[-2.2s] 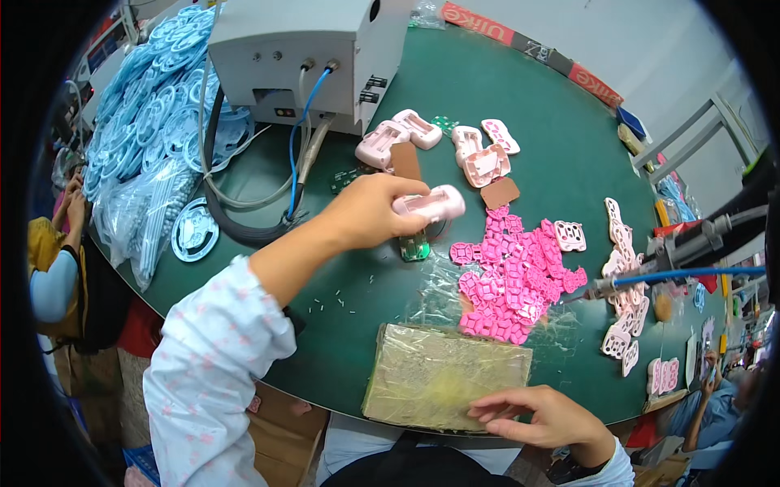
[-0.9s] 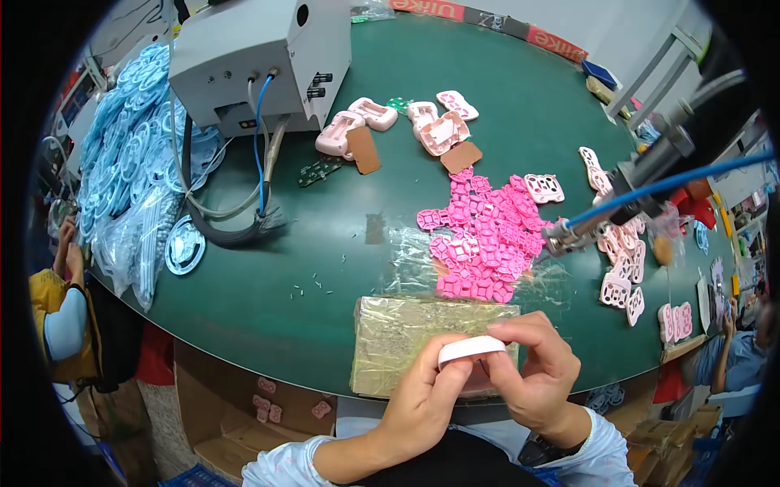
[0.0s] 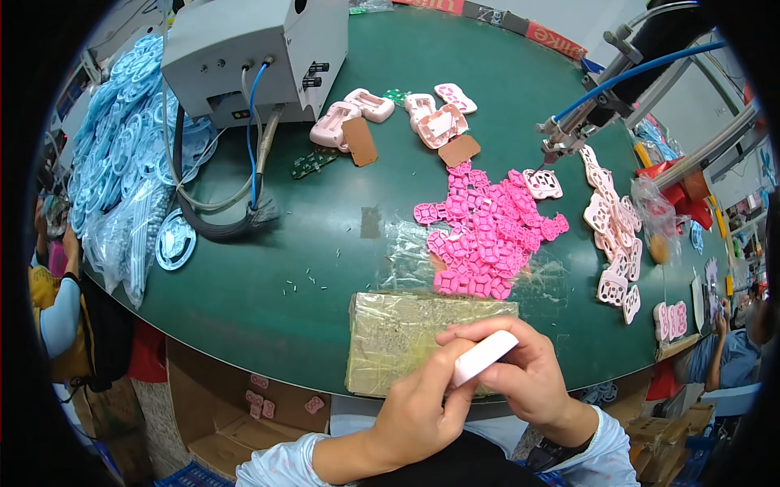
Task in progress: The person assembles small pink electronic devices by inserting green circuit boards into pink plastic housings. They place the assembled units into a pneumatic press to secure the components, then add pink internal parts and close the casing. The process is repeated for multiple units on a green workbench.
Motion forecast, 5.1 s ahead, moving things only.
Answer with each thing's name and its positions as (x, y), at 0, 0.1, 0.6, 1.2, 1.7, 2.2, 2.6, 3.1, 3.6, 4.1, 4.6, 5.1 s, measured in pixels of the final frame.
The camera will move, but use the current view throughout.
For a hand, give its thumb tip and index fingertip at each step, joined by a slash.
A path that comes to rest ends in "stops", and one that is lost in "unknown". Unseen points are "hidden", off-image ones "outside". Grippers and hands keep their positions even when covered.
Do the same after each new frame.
pale pink back housing: (483, 357) (480, 357) (438, 352) (436, 360) (429, 359) (437, 367) (435, 364) (438, 359) (440, 358) (440, 357) (440, 354) (438, 367)
green circuit board: hidden hidden (518, 376) (498, 342) (463, 351) (446, 348) (446, 351) (444, 358) (447, 358) (450, 357) (449, 358) (438, 356)
left hand: (475, 377)/(471, 340) (471, 373)/(467, 339) (429, 345)/(426, 322) (462, 396)/(456, 361) (425, 375)/(411, 354) (421, 361)/(422, 347) (421, 362)/(422, 342) (417, 371)/(418, 356) (423, 373)/(424, 356) (424, 371)/(423, 355) (421, 371)/(422, 355) (423, 375)/(425, 340)
right hand: (475, 367)/(460, 328) (464, 368)/(454, 319) (567, 382)/(490, 345) (515, 350)/(522, 318) (482, 344)/(486, 313) (471, 377)/(467, 368) (468, 382)/(464, 372) (475, 386)/(464, 374) (471, 385)/(468, 372) (476, 378)/(474, 366) (476, 378)/(472, 361) (473, 369)/(455, 346)

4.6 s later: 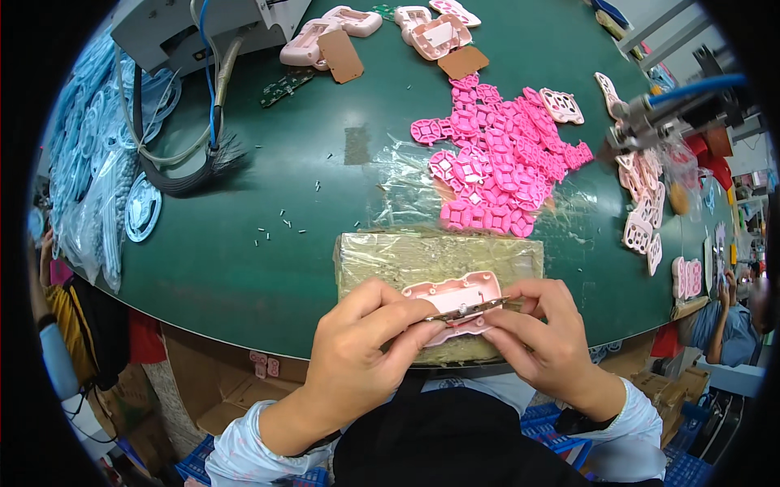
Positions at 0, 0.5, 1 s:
pale pink back housing: (452, 307) (451, 325) (452, 320)
left hand: (429, 330)/(430, 310) (432, 335)/(434, 291) (435, 350)/(440, 300)
right hand: (494, 335)/(491, 315) (493, 326)/(473, 298) (494, 335)/(477, 314)

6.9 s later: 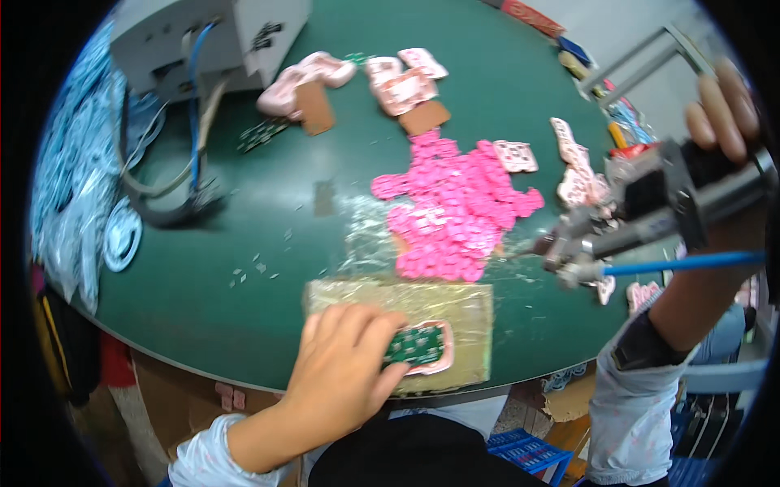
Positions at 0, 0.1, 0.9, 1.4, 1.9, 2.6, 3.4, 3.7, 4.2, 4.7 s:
pale pink back housing: (412, 348) (410, 352) (411, 362) (411, 362) (411, 362) (411, 362) (411, 362) (411, 362) (411, 362) (429, 350)
green circuit board: (412, 346) (407, 350) (404, 357) (404, 357) (404, 357) (404, 357) (404, 357) (404, 357) (404, 357) (434, 335)
pale pink faceplate with cutouts: (516, 156) (516, 156) (529, 166) (469, 332) (441, 369) (460, 397) (452, 364) (455, 349) (457, 350) (476, 380)
bright pink button insert: hidden hidden hidden hidden (565, 264) (467, 380) (446, 354) (449, 335) (452, 338) (483, 352)
left hand: (399, 372)/(400, 323) (397, 378)/(392, 323) (357, 352)/(352, 326) (435, 343)/(444, 319) (411, 326)/(433, 335) (444, 322)/(452, 367) (437, 353)/(443, 343) (424, 333)/(433, 324) (415, 332)/(431, 320) (430, 360)/(426, 319)

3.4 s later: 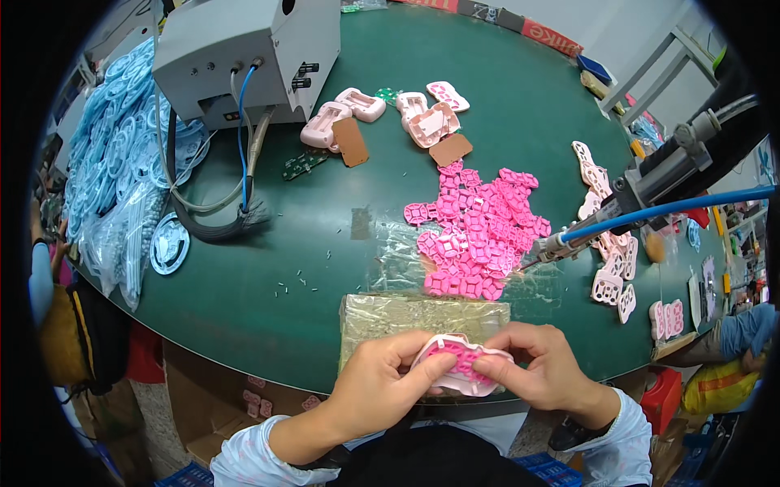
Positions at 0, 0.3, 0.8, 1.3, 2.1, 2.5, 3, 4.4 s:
pale pink back housing: (430, 369) (430, 369) (430, 369) (447, 359) (439, 375) (437, 381) (467, 398) (460, 396)
green circuit board: (425, 366) (425, 366) (425, 366) (453, 347) hidden hidden hidden hidden
pale pink faceplate with cutouts: (461, 365) (463, 351) (462, 349) (470, 370) (393, 360) (404, 364) (454, 383) (448, 386)
bright pink button insert: (461, 362) (464, 344) (465, 346) (490, 358) (431, 358) hidden hidden hidden
left hand: (451, 359)/(459, 352) (440, 341)/(451, 334) (431, 338)/(447, 330) (445, 365)/(445, 330) (414, 392)/(399, 322) (416, 398)/(419, 356) (442, 416)/(450, 374) (445, 406)/(460, 360)
right hand: (480, 367)/(478, 358) (489, 352)/(483, 336) (533, 332)/(493, 332) (471, 398)/(486, 329) (456, 383)/(438, 360) (448, 404)/(451, 345) (481, 396)/(480, 363) (442, 419)/(440, 353)

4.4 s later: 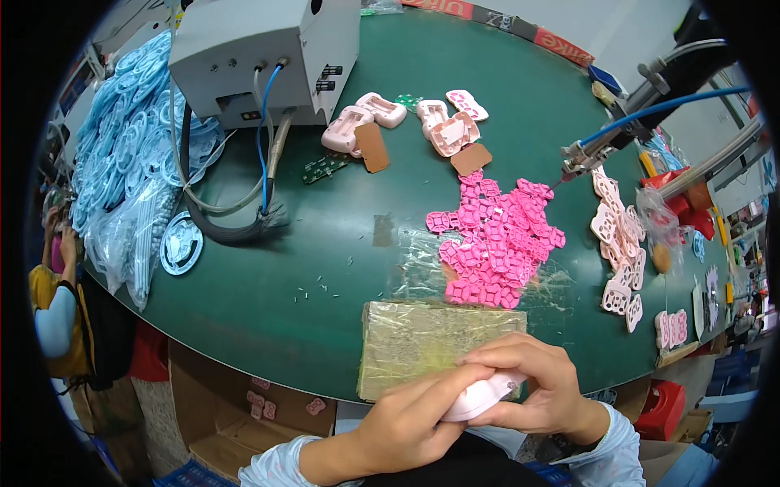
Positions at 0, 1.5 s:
pale pink back housing: (483, 401) (470, 373)
pale pink faceplate with cutouts: (483, 391) (469, 378)
left hand: (467, 411)/(487, 365) (457, 392)/(459, 353)
right hand: (466, 423)/(468, 359) (481, 383)/(478, 353)

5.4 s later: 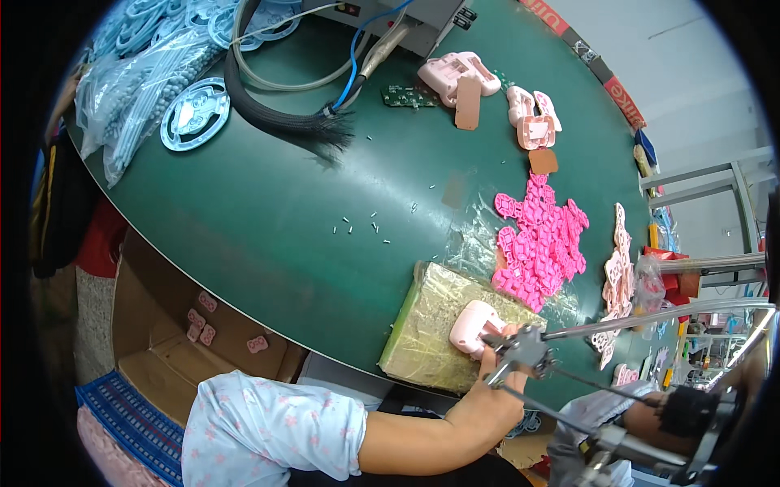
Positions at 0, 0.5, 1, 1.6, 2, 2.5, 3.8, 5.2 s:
pale pink back housing: (480, 331) (486, 333) (499, 343) (532, 395) (526, 387) (540, 349) (466, 370) (535, 396)
pale pink faceplate with cutouts: (477, 338) (482, 340) (498, 350) (536, 379) (529, 376) (545, 329) (468, 364) (535, 389)
bright pink button insert: hidden hidden hidden (538, 369) (544, 347) (552, 315) hidden hidden
black powered screwdriver with blue hose: hidden (627, 399) (719, 306) (699, 203) stops
left hand: (501, 397)/(506, 361) (515, 391)/(526, 352) (495, 366)/(498, 312) (501, 382)/(529, 367) (494, 370)/(531, 351) (510, 356)/(551, 331) (461, 367)/(474, 349) (505, 413)/(530, 378)

